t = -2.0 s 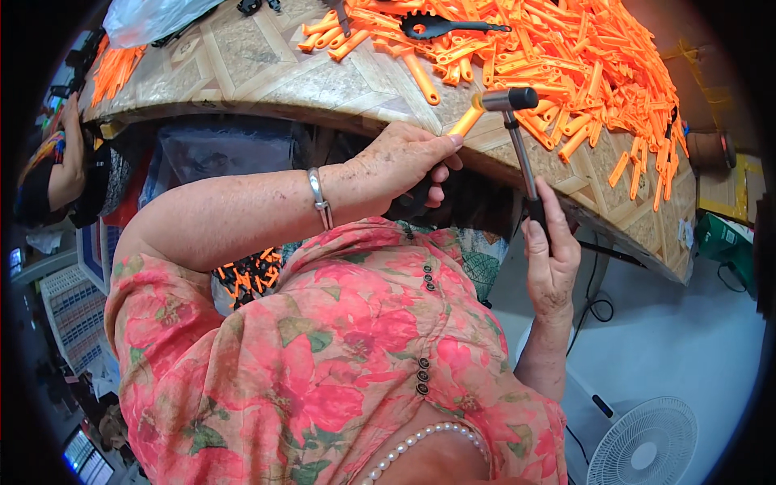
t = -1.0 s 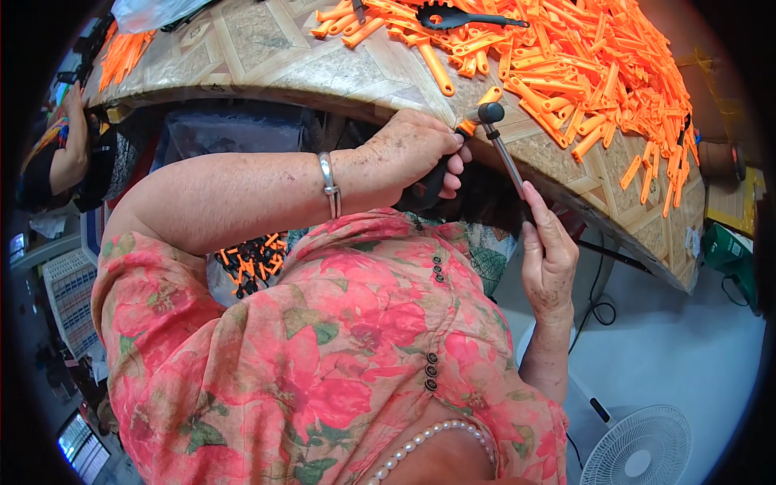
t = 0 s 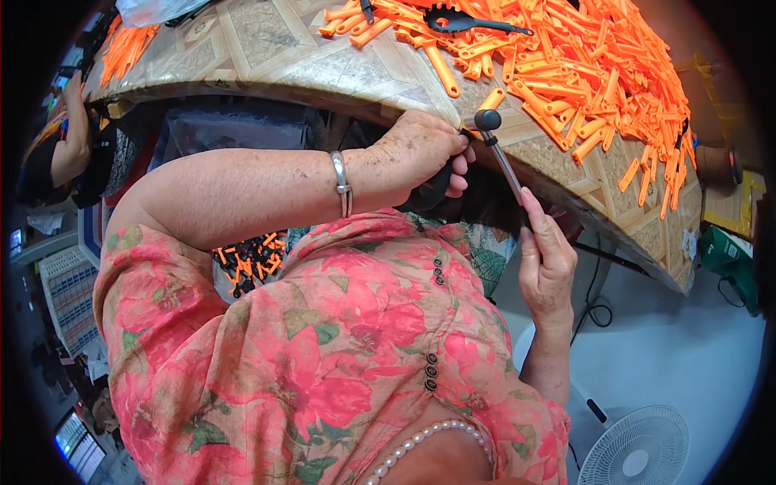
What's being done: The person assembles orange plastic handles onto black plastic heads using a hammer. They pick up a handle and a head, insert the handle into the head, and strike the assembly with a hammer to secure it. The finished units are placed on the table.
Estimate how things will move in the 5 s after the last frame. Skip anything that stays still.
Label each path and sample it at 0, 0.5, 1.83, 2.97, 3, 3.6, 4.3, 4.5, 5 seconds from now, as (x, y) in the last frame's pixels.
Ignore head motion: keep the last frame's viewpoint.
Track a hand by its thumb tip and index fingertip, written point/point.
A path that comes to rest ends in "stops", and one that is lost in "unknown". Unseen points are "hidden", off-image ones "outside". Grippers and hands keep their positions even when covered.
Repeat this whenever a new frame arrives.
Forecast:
small hammer with black grip: (508, 170) (539, 173) (649, 173) stops
black pasta server head: (436, 184) (437, 184) (461, 124) (345, 80) (343, 80) (368, 76) (408, 86) (404, 82) (396, 81)
orange plastic handle piece: (486, 110) (485, 110) (534, 168) (436, 94) (435, 94) (460, 102) (493, 130) (490, 126) (484, 124)
left hand: (464, 138)/(470, 159) (467, 137)/(471, 156) (483, 152)/(509, 133) (377, 74)/(398, 68) (375, 74)/(395, 68) (401, 80)/(420, 73) (442, 99)/(457, 94) (437, 93)/(457, 91) unknown
right hand: (529, 232)/(529, 192) (539, 230)/(548, 195) (545, 166)/(531, 167) (474, 70)/(484, 48) (475, 70)/(488, 50) (544, 96)/(550, 90) (605, 106)/(628, 85) (567, 94)/(579, 77) (543, 88)/(572, 77)

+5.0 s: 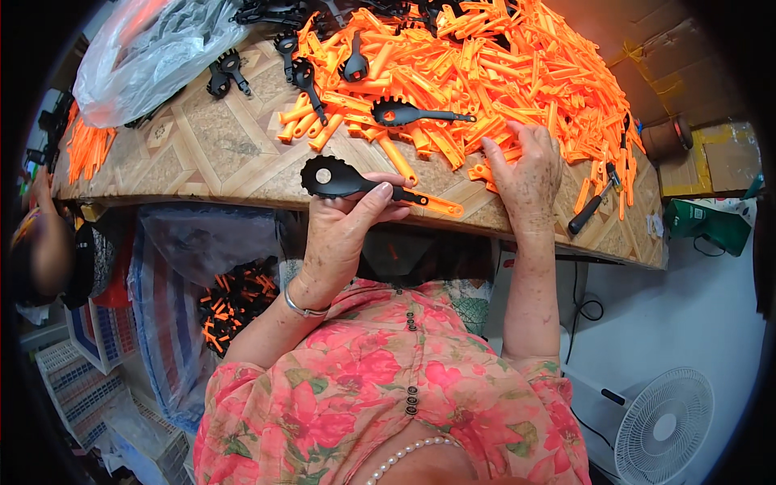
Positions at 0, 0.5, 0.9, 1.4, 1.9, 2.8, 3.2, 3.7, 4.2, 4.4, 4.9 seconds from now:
black pasta server head: (358, 184) (351, 184) (346, 187) (355, 186) (345, 188) (398, 183) (398, 186) (395, 188) (395, 189) (395, 190) (390, 199)
orange plastic handle piece: (442, 208) (437, 208) (432, 209) (441, 213) (431, 210) (473, 232) (472, 231) (468, 225) (467, 225) (466, 226) (463, 233)
right hand: (488, 144)/(512, 125) (492, 75)/(478, 47) (498, 72)/(486, 56) (558, 88)/(560, 73) (480, 76)/(485, 68) (483, 229)/(479, 214) (475, 236)/(481, 213) (478, 230)/(480, 211) (471, 232)/(478, 213) (470, 233)/(475, 214) (460, 235)/(466, 216)

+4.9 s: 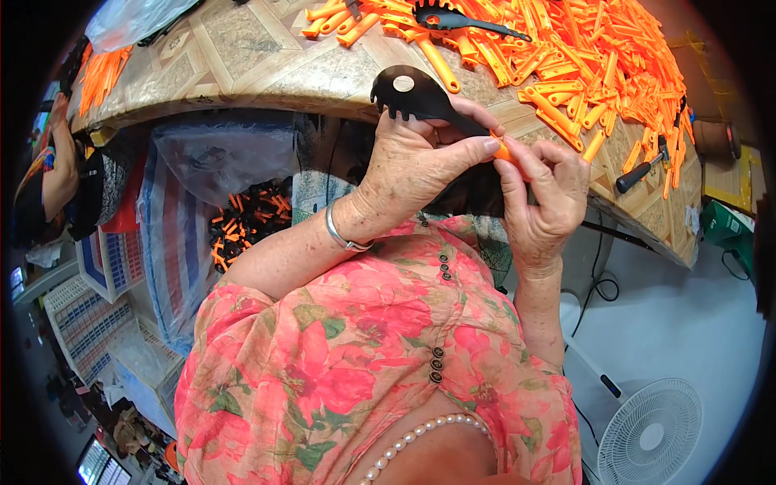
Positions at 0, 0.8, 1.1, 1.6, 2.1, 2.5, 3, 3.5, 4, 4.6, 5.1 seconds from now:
small hammer with black grip: (643, 169) (643, 169) (643, 169) (650, 165) (661, 170) (557, 188) (528, 182) (528, 172) (540, 174) (542, 168) (512, 157)
black pasta server head: (427, 102) (432, 140) (415, 216) (432, 195) (452, 196) (461, 191) (464, 191) (467, 189) (467, 188) (452, 187) (449, 185)
orange plastic handle piece: (508, 155) (511, 181) (498, 186) (491, 130) (502, 123) (500, 113) (497, 107) (497, 103) (494, 104) (489, 104) (490, 98)
orange plastic handle piece: (508, 153) (511, 177) (499, 184) (491, 130) (502, 123) (500, 113) (497, 107) (497, 103) (494, 104) (489, 104) (490, 98)
left hand: (490, 147)/(497, 128) (479, 173)/(502, 141) (478, 187)/(498, 211) (469, 165)/(484, 165) (483, 160)/(496, 159) (488, 150)/(499, 155) (490, 149)/(503, 158) (493, 146)/(503, 157) (492, 144)/(502, 156) (476, 143)/(485, 157) (476, 140)/(485, 154)
right hand: (503, 159)/(513, 137) (498, 186)/(504, 172) (509, 182)/(503, 157) (630, 154)/(647, 143) (648, 199)/(661, 177) (550, 230)/(560, 191) (538, 226)/(536, 184) (543, 221)/(537, 174) (546, 219)/(555, 172) (541, 216)/(544, 172) (534, 201)/(533, 154)

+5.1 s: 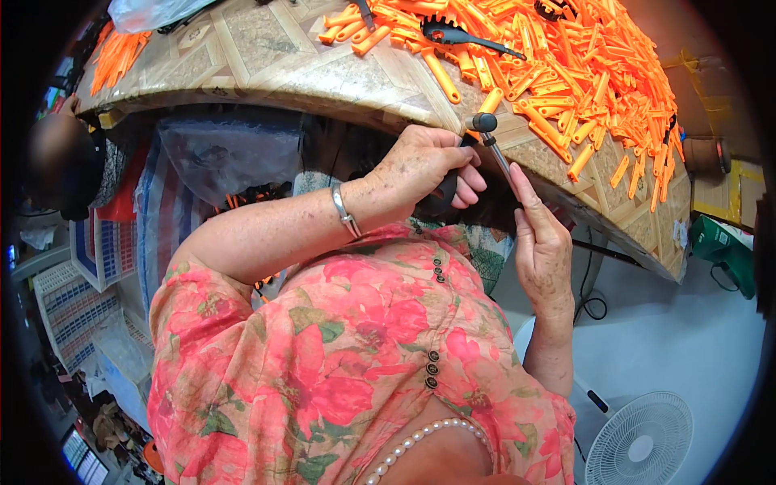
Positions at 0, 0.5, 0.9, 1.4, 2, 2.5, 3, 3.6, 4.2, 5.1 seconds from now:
small hammer with black grip: (504, 166) (668, 189) (655, 170) (646, 171) stops
black pasta server head: (444, 190) (221, 182) hidden hidden hidden hidden hidden hidden hidden hidden
orange plastic handle piece: (486, 112) (179, 163) hidden hidden hidden hidden hidden hidden hidden hidden
orange plastic handle piece: (486, 112) (179, 163) hidden hidden hidden hidden hidden hidden hidden hidden
black pasta server head: (464, 38) (464, 38) (464, 38) (467, 38) (433, 101) (423, 97) (436, 100) (420, 99) (391, 98) (423, 97)
orange plastic handle piece: hidden hidden hidden hidden (538, 122) (556, 131) (551, 137) (493, 116) (531, 86) (530, 90)
left hand: (471, 150)/(479, 164) (194, 166)/(204, 155) (230, 123)/(242, 108) (477, 132)/(494, 134) (464, 108)/(481, 105) (451, 104)/(469, 103) (461, 109)/(481, 110) (444, 107)/(464, 109) (438, 94)/(463, 100) (464, 120)/(480, 118)
right hand: (524, 209)/(524, 164) (647, 192)/(665, 189) (632, 166)/(653, 157) (514, 69)/(511, 46) (535, 137)/(543, 117) (557, 138)/(562, 127) (553, 141)/(556, 125) (500, 132)/(491, 110) (522, 111)/(526, 101) (491, 147)/(495, 131)

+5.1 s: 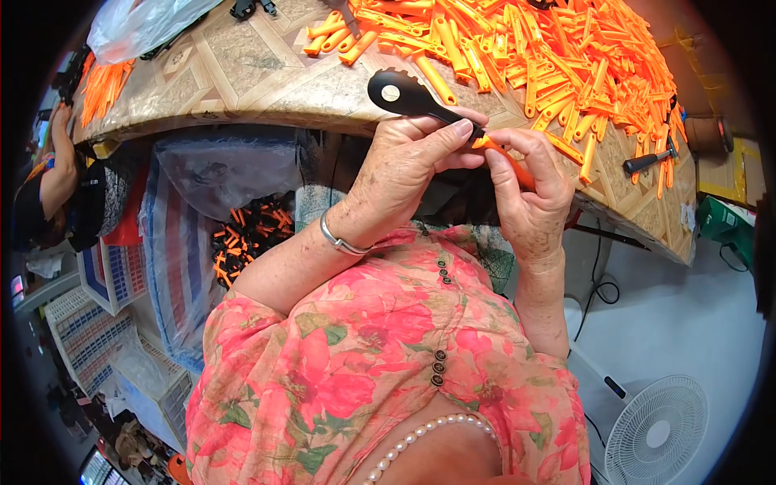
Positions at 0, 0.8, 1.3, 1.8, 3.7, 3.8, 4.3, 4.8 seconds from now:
black pasta server head: (420, 103) (421, 107) (417, 110) (424, 116) (427, 215) (430, 213) (441, 206) (459, 193)
orange plastic handle piece: (509, 162) (497, 157) (510, 169) (507, 196) (476, 147) (476, 144) (482, 137) (514, 177)
left hand: (464, 124)/(480, 120) (467, 135)/(479, 133) (481, 162)/(484, 141) (483, 184)/(489, 164) (460, 179)/(476, 190) (462, 172)/(474, 185) (462, 164)/(477, 170) (473, 187)/(472, 199)
right hand: (494, 150)/(496, 134) (488, 156)/(488, 129) (489, 165)/(499, 151) (482, 184)/(496, 182) (485, 151)/(487, 130) (486, 146)/(486, 126) (478, 141)/(480, 129) (510, 179)/(505, 163)

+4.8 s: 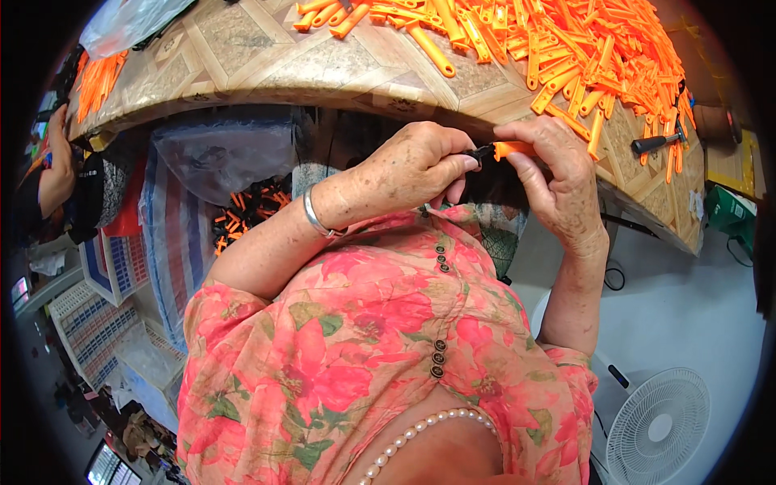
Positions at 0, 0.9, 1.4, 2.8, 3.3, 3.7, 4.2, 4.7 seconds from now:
small hammer with black grip: (658, 142) (658, 142) (658, 142) (663, 156) (575, 131) (511, 138) (512, 135) (526, 128)
black pasta server head: (458, 167) (464, 177) (464, 187) (420, 176) (426, 172) (432, 172) stops
orange plastic handle piece: (517, 150) (506, 181) (505, 193) (470, 98) (466, 90) stops
left hand: (472, 161)/(472, 174) (488, 198)/(466, 184) (469, 201)/(451, 185) (461, 120)/(459, 150) (459, 111)/(462, 141) (462, 113)/(465, 140) (460, 121)/(469, 131) (459, 120)/(470, 133)
right hand: (512, 152)/(506, 135) (503, 184)/(501, 169) (500, 196)/(504, 186) (651, 147)/(656, 150) (582, 193)/(585, 151) (539, 193)/(529, 154) (542, 192)/(532, 153) (547, 192)/(540, 150)

